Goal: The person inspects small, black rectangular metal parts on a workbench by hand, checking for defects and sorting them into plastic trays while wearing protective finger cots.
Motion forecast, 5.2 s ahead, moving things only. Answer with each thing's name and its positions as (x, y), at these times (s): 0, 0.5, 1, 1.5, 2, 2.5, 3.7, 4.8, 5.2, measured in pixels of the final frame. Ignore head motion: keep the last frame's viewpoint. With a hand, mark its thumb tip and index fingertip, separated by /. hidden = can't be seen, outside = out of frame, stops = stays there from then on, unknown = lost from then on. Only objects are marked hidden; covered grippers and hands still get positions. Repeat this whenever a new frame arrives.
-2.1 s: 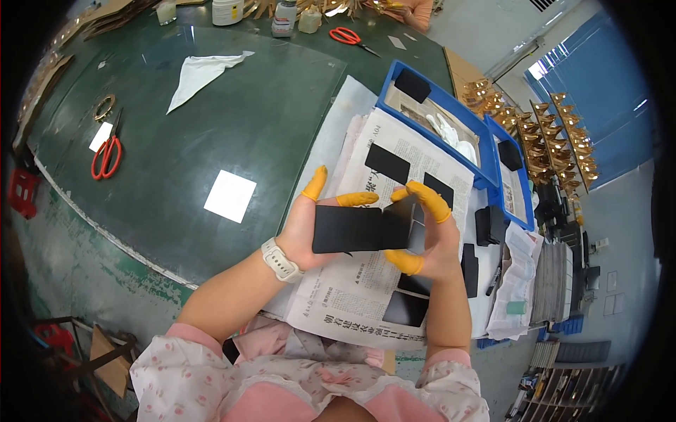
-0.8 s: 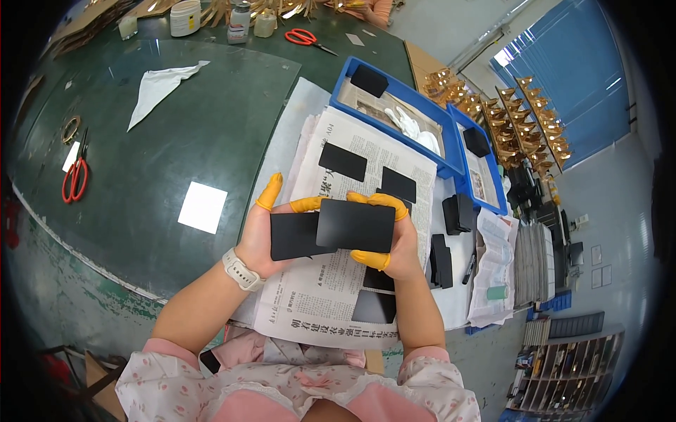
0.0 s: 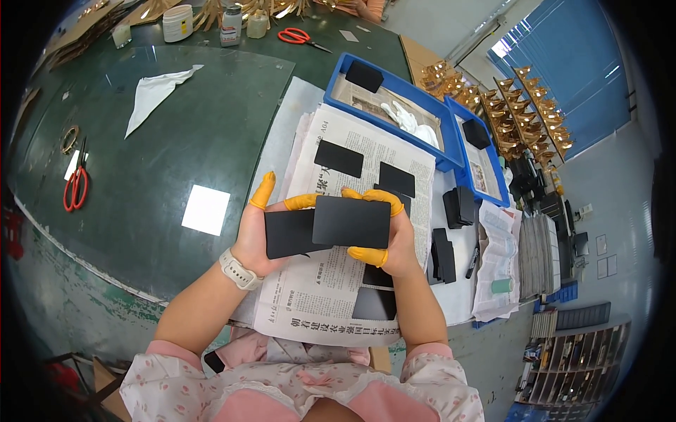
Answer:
black rectangular metal plate: (352, 222) (352, 220) (354, 220) (357, 221) (300, 224) stops
black rectangular metal plate: (339, 158) (339, 158) (339, 158) (339, 158) (339, 158) (339, 158) (272, 300) (329, 260) (362, 213)
right hand: (339, 250)/(356, 192) (340, 249)/(356, 189) (339, 248)/(358, 190) (341, 247)/(362, 187) (310, 229)/(299, 173) (343, 171)/(354, 142) (288, 318)/(276, 279) (336, 277)/(344, 233) (363, 238)/(396, 187)

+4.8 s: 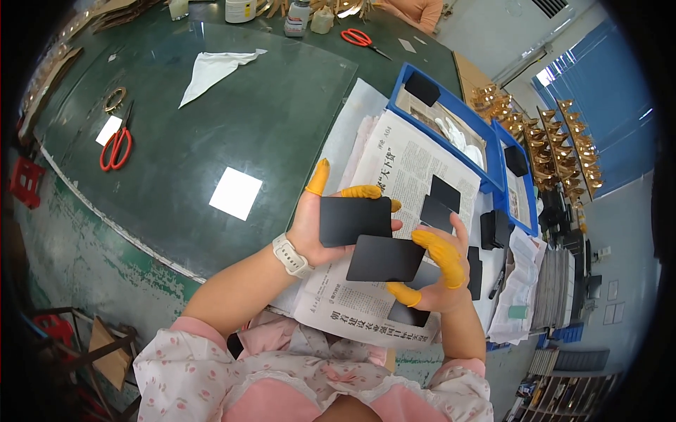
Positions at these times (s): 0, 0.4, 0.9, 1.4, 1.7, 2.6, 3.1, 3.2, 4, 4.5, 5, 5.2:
black rectangular metal plate: (386, 260) (421, 221) (367, 226) (361, 230) (361, 230) (421, 215) (419, 216) (420, 215) (362, 228) (368, 227) (506, 231) (502, 228)
left hand: (314, 154)/(375, 179) (318, 155)/(376, 183) (330, 163)/(384, 188) (326, 165)/(388, 194) (325, 166)/(387, 191) (332, 165)/(385, 192) (329, 168)/(379, 195) (329, 168)/(379, 195) (330, 168)/(386, 195) (333, 167)/(389, 195) (331, 167)/(380, 196) (330, 166)/(377, 195)
right hand: (386, 278)/(407, 237) (415, 245)/(456, 201) (376, 245)/(399, 188) (367, 255)/(390, 197) (366, 257)/(390, 195) (402, 245)/(423, 187) (396, 248)/(416, 190) (397, 245)/(416, 188) (363, 254)/(400, 183) (366, 253)/(405, 179) (480, 260)/(507, 255) (450, 290)/(476, 275)

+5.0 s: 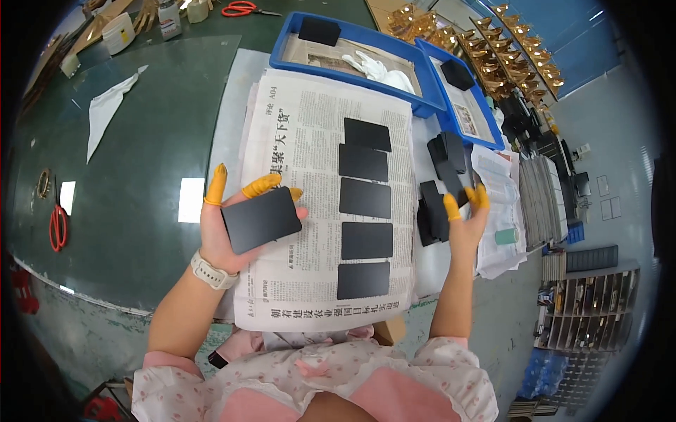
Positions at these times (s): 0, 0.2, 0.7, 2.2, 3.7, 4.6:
black rectangular metal plate: (363, 280) (363, 280) (343, 284) (257, 218) (262, 219) (252, 223)
right hand: (437, 193)/(470, 179) (410, 239)/(435, 213) (350, 294)/(354, 269) (270, 246)/(258, 146) (265, 257)/(254, 148) (258, 251)/(232, 168)

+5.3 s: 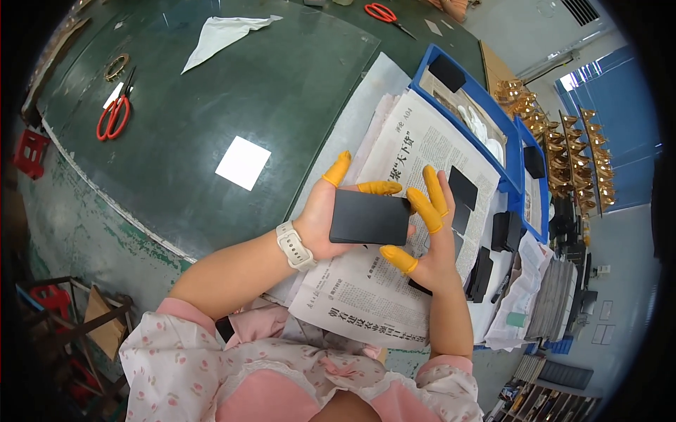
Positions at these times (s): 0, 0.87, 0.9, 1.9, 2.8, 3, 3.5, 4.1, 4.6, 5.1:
stack of black metal plates: (370, 218) (359, 219) (360, 222) (365, 227) (364, 229) (363, 224) (361, 233) (364, 220) (359, 219) (352, 220)
black rectangular metal plate: (420, 285) (414, 287) (415, 287) (370, 226) (370, 226) (368, 221) (374, 226) (460, 219) (429, 220) (419, 223)
left hand: (336, 144)/(394, 181) (333, 142)/(393, 179) (336, 143)/(394, 181) (344, 151)/(405, 190) (343, 152)/(402, 189) (337, 150)/(400, 183) (337, 153)/(397, 180) stops
right hand: (374, 244)/(403, 183) (400, 301)/(424, 264) (400, 302)/(425, 264) (362, 254)/(407, 184) (375, 248)/(412, 185) (370, 261)/(420, 186) (357, 250)/(388, 174) (460, 226)/(459, 167) (412, 253)/(442, 183) (401, 254)/(428, 186)

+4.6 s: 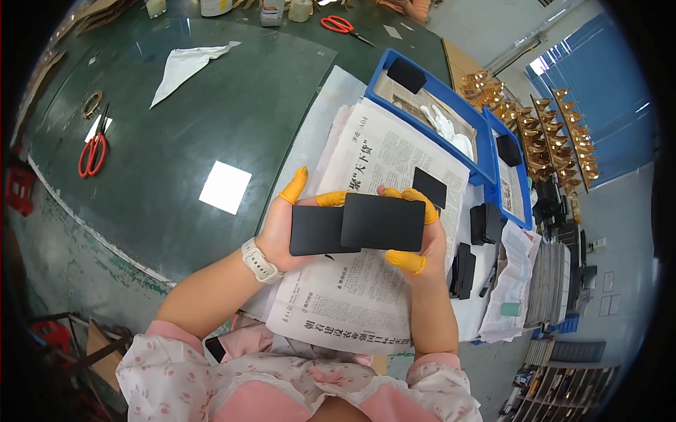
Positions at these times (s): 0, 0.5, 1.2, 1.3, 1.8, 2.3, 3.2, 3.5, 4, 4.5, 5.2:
black rectangular metal plate: (383, 223) (372, 227) (327, 225) (326, 224) (326, 224) (330, 229) hidden hidden hidden hidden hidden
black rectangular metal plate: (417, 243) (417, 243) (417, 243) (417, 243) (397, 258) (389, 235) (313, 227) (322, 225) (323, 229) (393, 228) (395, 231)
right hand: (375, 257)/(398, 184) (365, 259)/(385, 189) (358, 255)/(397, 194) (377, 261)/(408, 216) (391, 275)/(408, 238) (378, 259)/(416, 199) (319, 287)/(325, 215) (344, 242)/(381, 172) (318, 255)/(334, 179) (378, 254)/(417, 183) (394, 259)/(420, 196)

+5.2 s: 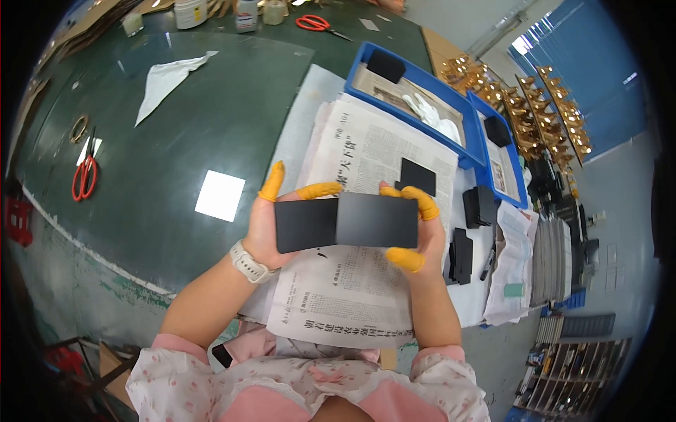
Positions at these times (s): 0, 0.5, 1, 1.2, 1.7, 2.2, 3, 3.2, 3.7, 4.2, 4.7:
black rectangular metal plate: (377, 220) (462, 253) stops
black rectangular metal plate: (406, 198) (406, 198) (378, 214) (376, 214) (370, 203) (308, 221) (375, 219) (395, 222) (395, 226) (396, 225) (388, 224)
right hand: (382, 249)/(402, 182) (448, 248)/(475, 230) (386, 229)/(406, 192) (386, 230)/(400, 190) (377, 226)/(411, 167) (325, 247)/(337, 168) (348, 255)/(371, 173) (382, 259)/(399, 183) (376, 258)/(399, 190) (375, 257)/(399, 192) (368, 254)/(390, 191)

